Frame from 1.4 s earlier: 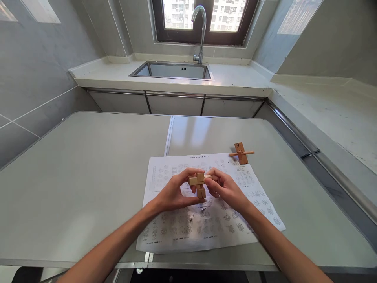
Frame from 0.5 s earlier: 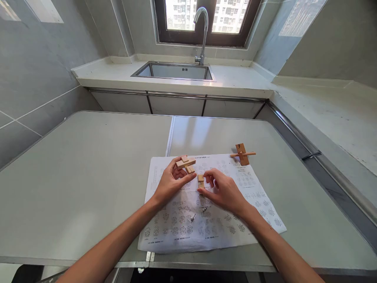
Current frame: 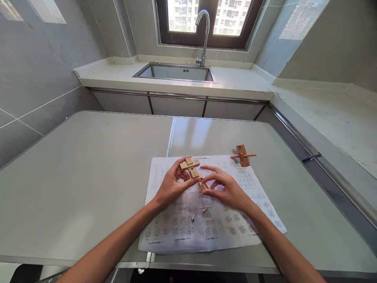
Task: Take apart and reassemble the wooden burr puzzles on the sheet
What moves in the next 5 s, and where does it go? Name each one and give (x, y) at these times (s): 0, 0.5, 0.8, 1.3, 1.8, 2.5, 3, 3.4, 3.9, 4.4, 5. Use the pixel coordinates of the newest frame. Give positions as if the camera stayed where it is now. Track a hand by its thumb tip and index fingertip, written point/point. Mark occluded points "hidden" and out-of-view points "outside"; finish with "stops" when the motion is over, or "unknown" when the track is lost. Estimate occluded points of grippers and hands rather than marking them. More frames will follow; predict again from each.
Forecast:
light wooden burr puzzle: (190, 167) (202, 186) (203, 191) (203, 196) (204, 191) (201, 187) (221, 163) (228, 161) stops
left hand: (200, 179)/(192, 159) (205, 203)/(208, 176) (202, 208)/(210, 181) (203, 215)/(213, 188) (206, 206)/(210, 182) (204, 199)/(208, 175) (200, 182)/(199, 170) (200, 182)/(201, 175) (201, 187)/(202, 187) stops
right hand: (202, 193)/(203, 187) (212, 191)/(210, 180) (210, 194)/(210, 184) (207, 199)/(208, 186) (210, 188)/(206, 183) (208, 182)/(213, 195) (222, 164)/(225, 170) (229, 161)/(230, 162) (208, 175)/(210, 179) stops

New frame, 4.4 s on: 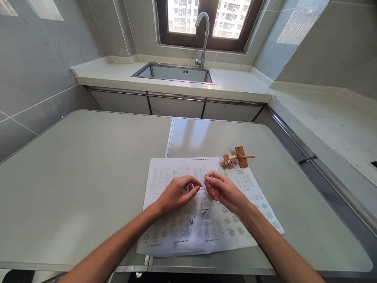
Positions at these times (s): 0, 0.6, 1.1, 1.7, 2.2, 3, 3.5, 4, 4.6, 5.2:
brown flat-slat wooden puzzle: (242, 157) (242, 157) (242, 157) (242, 157) (242, 157) (242, 157) (242, 157) (241, 156) (245, 151) (205, 174)
left hand: (200, 188)/(202, 189) (201, 189)/(202, 190) (200, 188)/(202, 190) (200, 188)/(201, 190) (199, 189)/(201, 190) (199, 189)/(201, 190) (199, 188)/(201, 190) (199, 189)/(201, 190) (199, 187)/(200, 189) (194, 177)/(198, 168)
right hand: (207, 178)/(208, 181) (206, 178)/(208, 181) (206, 179)/(208, 180) (212, 176)/(222, 185) (212, 177)/(224, 186) (213, 177)/(226, 186) (235, 161)/(242, 179) (243, 160)/(245, 169) (241, 158)/(237, 167) (207, 185)/(211, 196)

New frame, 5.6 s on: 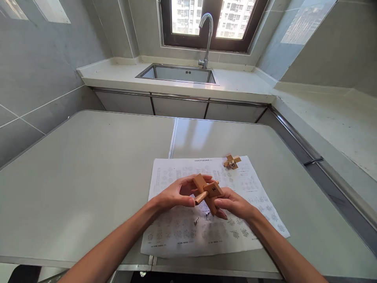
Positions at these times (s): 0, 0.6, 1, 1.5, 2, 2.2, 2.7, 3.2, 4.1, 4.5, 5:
brown flat-slat wooden puzzle: (206, 193) (201, 180) (200, 180) (202, 184) (201, 185) (202, 184) (203, 187) (205, 175) (211, 174) (208, 177) (207, 178)
brown notched wooden slat: hidden hidden hidden hidden hidden hidden hidden hidden (206, 167) (200, 173) (199, 173)
left hand: (194, 206)/(212, 179) (205, 194)/(205, 169) (206, 197)/(202, 166) (207, 205)/(205, 165) (208, 208)/(207, 169) (209, 207)/(207, 168) (210, 211)/(205, 169) (206, 191)/(202, 179) (171, 159)/(171, 159) (165, 158)/(167, 159) (169, 160)/(170, 161)
right hand: (214, 203)/(217, 216) (206, 187)/(207, 195) (206, 186)/(204, 190) (212, 180)/(216, 192) (212, 181)/(217, 193) (213, 180)/(215, 189) (211, 183)/(213, 193) (213, 181)/(216, 192) (216, 178)/(207, 177) (216, 176)/(210, 183) (215, 178)/(212, 181)

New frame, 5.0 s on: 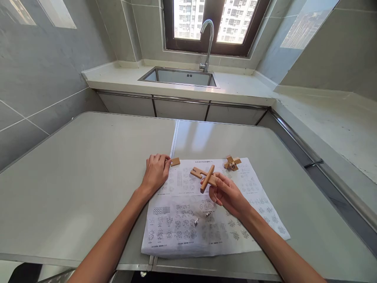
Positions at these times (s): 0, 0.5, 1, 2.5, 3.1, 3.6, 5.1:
light wooden burr puzzle: (232, 164) (232, 164) (232, 164) (232, 164) (232, 164) (232, 164) (203, 172)
brown flat-slat wooden puzzle: (207, 178) (204, 182) (207, 186) (185, 196) (169, 176) (168, 176) (173, 169)
brown notched wooden slat: (173, 163) (169, 163) (164, 164) (157, 159) (162, 162) (163, 163) (165, 160)
brown notched wooden slat: (200, 175) (200, 179) (203, 182) (167, 166) stops
left hand: (170, 161)/(171, 162) (176, 161)/(177, 160) (195, 174)/(198, 179) (152, 157)/(151, 159) (156, 162)/(156, 163) (157, 164)/(158, 166) (197, 176)/(201, 165)
right hand: (215, 179)/(212, 182) (212, 182)/(204, 177) (213, 182)/(208, 181) (187, 185)/(194, 181) (175, 172)/(177, 168) (170, 171)/(174, 164) (207, 176)/(205, 191)

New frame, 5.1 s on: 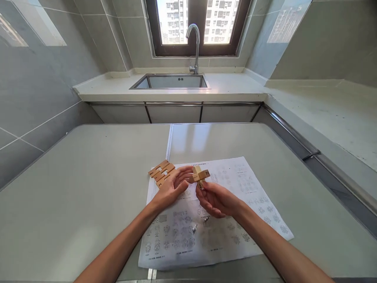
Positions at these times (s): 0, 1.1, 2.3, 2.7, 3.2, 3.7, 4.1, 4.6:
light wooden burr puzzle: (199, 176) (194, 187) (187, 180) (191, 184) (192, 185) (192, 185) (190, 188) (185, 184)
light notched wooden block: hidden hidden (198, 181) (201, 180) (198, 181) (198, 181) (194, 186) (188, 185)
light notched wooden block: hidden hidden (197, 171) (197, 172) (207, 166) (203, 180) (197, 184) (188, 188)
left hand: (189, 183)/(195, 170) (205, 202)/(194, 175) (196, 186)/(186, 168) (198, 193)/(190, 173) (198, 193)/(192, 174) (197, 194)/(195, 174) (198, 195)/(197, 176) (179, 191)/(196, 177)
right hand: (201, 181)/(201, 196) (198, 188)/(195, 191) (205, 175)/(197, 185) (204, 176)/(200, 181) (212, 171)/(212, 177) (204, 184)/(213, 190) (198, 189)/(201, 196) (203, 180)/(204, 191)

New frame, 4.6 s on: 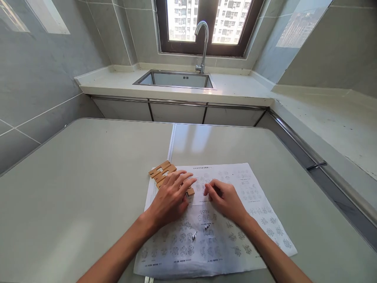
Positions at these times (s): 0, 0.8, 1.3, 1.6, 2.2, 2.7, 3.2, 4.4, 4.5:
light wooden burr puzzle: (187, 188) (180, 181) stops
light notched wooden block: (191, 189) (182, 186) stops
left hand: (181, 195)/(199, 181) (202, 225)/(207, 230) (203, 223)/(203, 231) stops

